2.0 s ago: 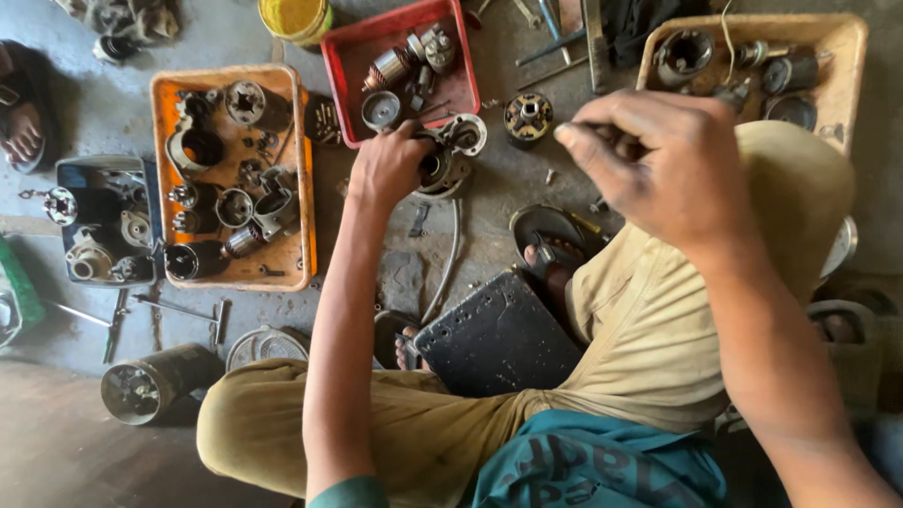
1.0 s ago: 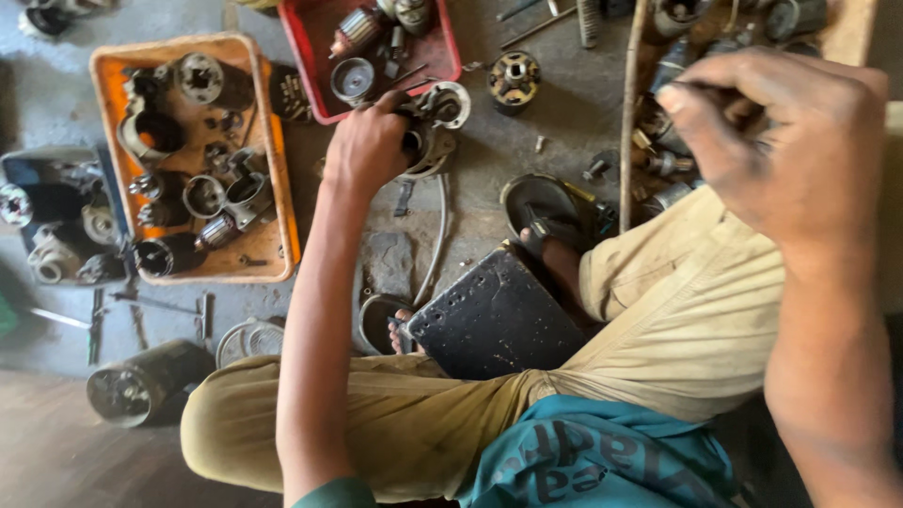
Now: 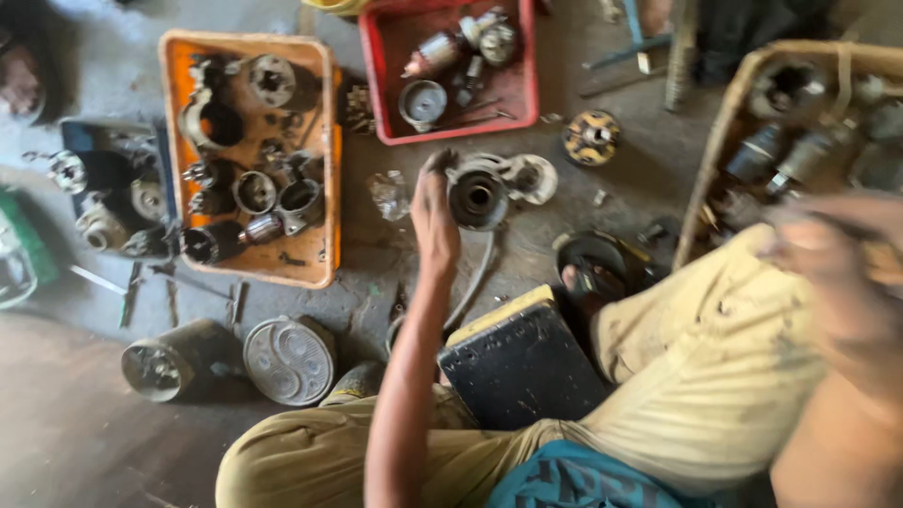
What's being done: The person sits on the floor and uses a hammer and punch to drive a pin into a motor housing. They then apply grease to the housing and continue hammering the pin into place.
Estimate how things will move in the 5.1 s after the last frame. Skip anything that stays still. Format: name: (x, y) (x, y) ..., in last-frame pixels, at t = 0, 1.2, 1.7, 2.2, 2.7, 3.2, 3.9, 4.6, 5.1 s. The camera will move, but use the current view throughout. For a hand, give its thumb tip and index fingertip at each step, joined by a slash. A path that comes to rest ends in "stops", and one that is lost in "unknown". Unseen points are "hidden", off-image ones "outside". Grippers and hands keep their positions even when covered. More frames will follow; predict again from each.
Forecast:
steel punch with a flared end: hidden hidden outside outside (433, 198) (487, 170) (470, 181) (483, 181) (481, 180)
left hand: (436, 173)/(445, 151) (455, 71)/(461, 54) outside outside (452, 199)/(438, 189) (494, 174)/(488, 163) (479, 186)/(471, 178) (484, 183)/(477, 170) (486, 184)/(479, 172)
right hand: (807, 228)/(794, 223) outside outside outside/(871, 174) (689, 114)/(679, 142) (681, 119)/(682, 139) (663, 143)/(660, 154) (664, 143)/(660, 154) (622, 146)/(627, 151)

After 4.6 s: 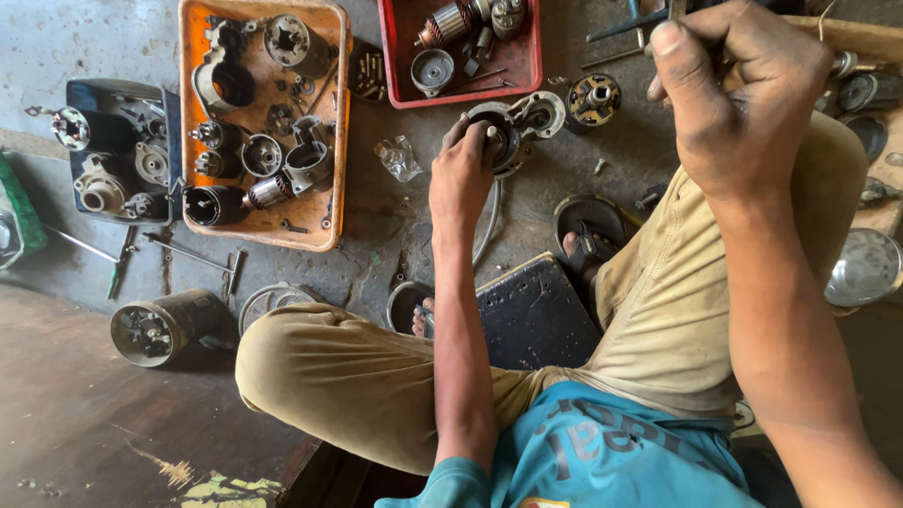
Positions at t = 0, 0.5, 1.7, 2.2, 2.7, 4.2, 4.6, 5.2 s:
left hand: (492, 139)/(485, 124) (493, 140)/(487, 128) (536, 169)/(472, 114) (529, 169)/(472, 116) (529, 170)/(472, 117) (511, 141)/(493, 102) (482, 125)/(477, 106) (482, 137)/(480, 117)
right hand: (677, 39)/(670, 62) (638, 47)/(639, 62) (526, 108)/(532, 107) (502, 107)/(514, 109) (503, 104)/(516, 108) (557, 122)/(571, 78) (833, 306)/(896, 278) (839, 474)/outside

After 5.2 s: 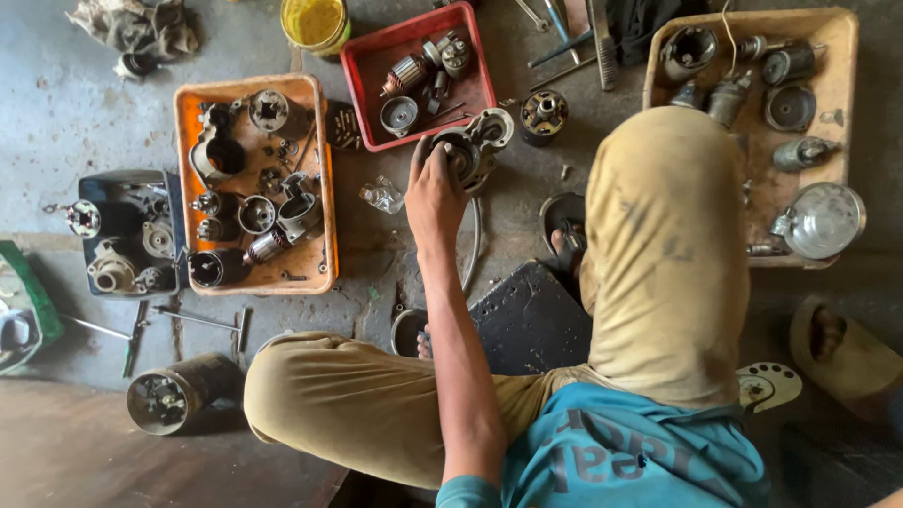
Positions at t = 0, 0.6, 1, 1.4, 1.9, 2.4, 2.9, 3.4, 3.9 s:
hammer with a dark handle: hidden outside (884, 462) (738, 373) (659, 187) (576, 178) (561, 154) (565, 139) (552, 145)
steel punch with a flared end: (453, 155) (452, 156) (452, 156) (452, 156) (452, 156) (480, 126) (480, 142) (482, 142) (472, 143)
left hand: (450, 161)/(446, 144) (460, 160)/(428, 133) (725, 315)/(801, 346) (734, 321)/(726, 314) (621, 237)/(608, 197) (488, 154)/(462, 121) (480, 149)/(473, 136) (480, 153)/(473, 140) (475, 148)/(470, 136)
right hand: (826, 390)/outside (821, 470)/outside (744, 456)/(820, 414) (766, 425)/(829, 389) (634, 263)/(644, 231) (576, 222)/(588, 216) (558, 176)/(573, 189) (566, 165)/(580, 179) (560, 170)/(580, 183)

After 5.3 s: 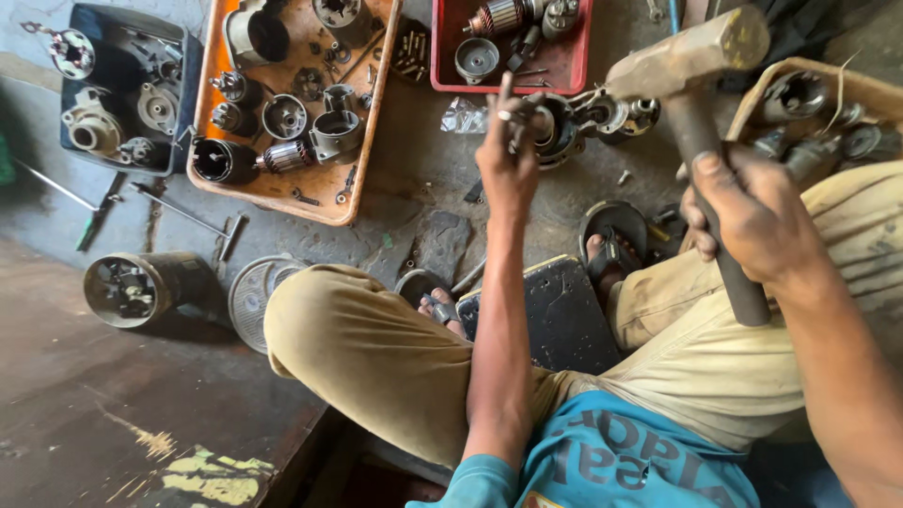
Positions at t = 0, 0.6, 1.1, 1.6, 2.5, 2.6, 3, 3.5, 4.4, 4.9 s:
hammer with a dark handle: (700, 141) (745, 144) (686, 170) (620, 158) (711, 153) (708, 153) (674, 168) (625, 166) (712, 201) (687, 182)
steel punch with a flared end: (519, 119) (539, 116) (541, 120) (539, 118) (535, 116) (531, 117) (531, 120) (553, 154) (587, 204) (583, 212)
left hand: (528, 121)/(523, 91) (545, 122)/(524, 84) (547, 120)/(531, 105) (550, 118)/(537, 86) (542, 119)/(525, 104) (538, 121)/(521, 101) (538, 121)/(519, 88) (540, 121)/(532, 111) (560, 211)/(566, 201) (599, 182)/(624, 155)
right hand: (702, 153)/(690, 181) (738, 152)/(715, 177) (673, 186)/(671, 205) (622, 164)/(646, 180) (691, 183)/(683, 189) (687, 183)/(680, 190) (653, 200)/(659, 204) (614, 182)/(644, 183) (688, 176)/(685, 179) (657, 182)/(683, 166)

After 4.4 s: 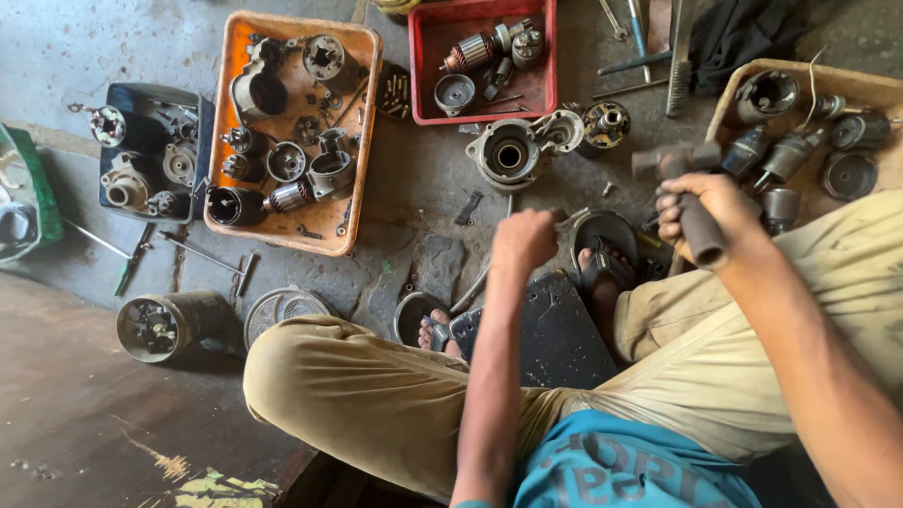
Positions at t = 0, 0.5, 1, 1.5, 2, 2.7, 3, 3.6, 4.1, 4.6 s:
grey cast metal motor housing: (519, 148) (519, 148) (524, 142) (435, 149) (395, 194) (397, 225) (428, 243) (458, 239) (421, 194) (525, 165)
hammer with a dark handle: (690, 205) (665, 188) (654, 201) (647, 177) (647, 177) (647, 177) (647, 177) (647, 177) (647, 177) hidden
left hand: (548, 226)/(554, 217) (578, 195)/(597, 167) (549, 159)/(485, 118) (397, 168)/(460, 114) (360, 206)/(402, 167) (383, 225)/(396, 214) (413, 242)/(433, 234) (443, 240)/(464, 232) (428, 198)/(425, 192) (505, 174)/(468, 139)
right hand: (665, 182)/(663, 185) (637, 190)/(663, 172) (624, 200)/(640, 168) (606, 147)/(599, 139) (600, 227)/(594, 198) (590, 227)/(587, 194) (576, 190)/(583, 168) (573, 187)/(560, 135) (519, 178)/(532, 121) (566, 165)/(524, 127)

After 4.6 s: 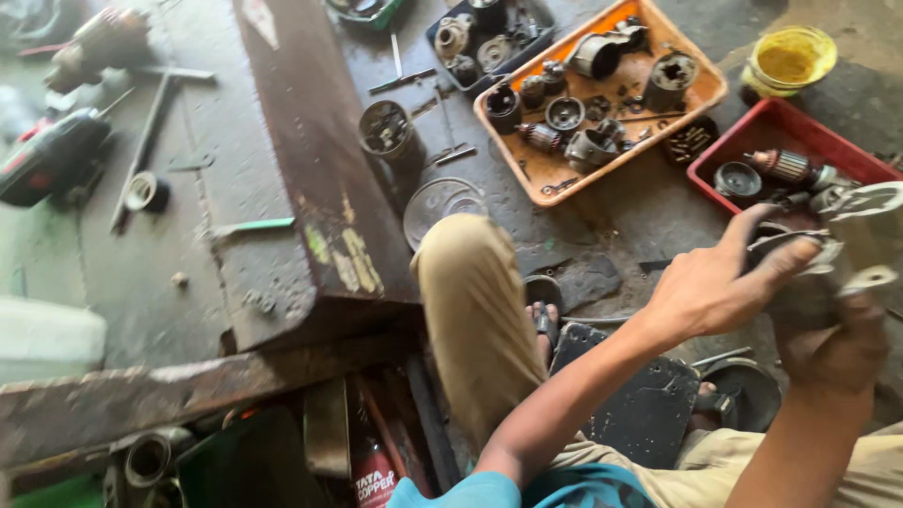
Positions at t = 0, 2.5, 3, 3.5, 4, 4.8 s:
grey cast metal motor housing: (825, 261) hidden (887, 268) outside (828, 336) (772, 258)
left hand: (810, 251)/(767, 210) (788, 290)/(773, 268) (842, 340)/(800, 263) (824, 245)/(812, 223) (799, 314)/(809, 336) (774, 248)/(750, 228)
right hand: (854, 292)/(829, 240) (748, 210)/(737, 202) outside outside (786, 366)/(851, 345) (698, 350)/(739, 315)

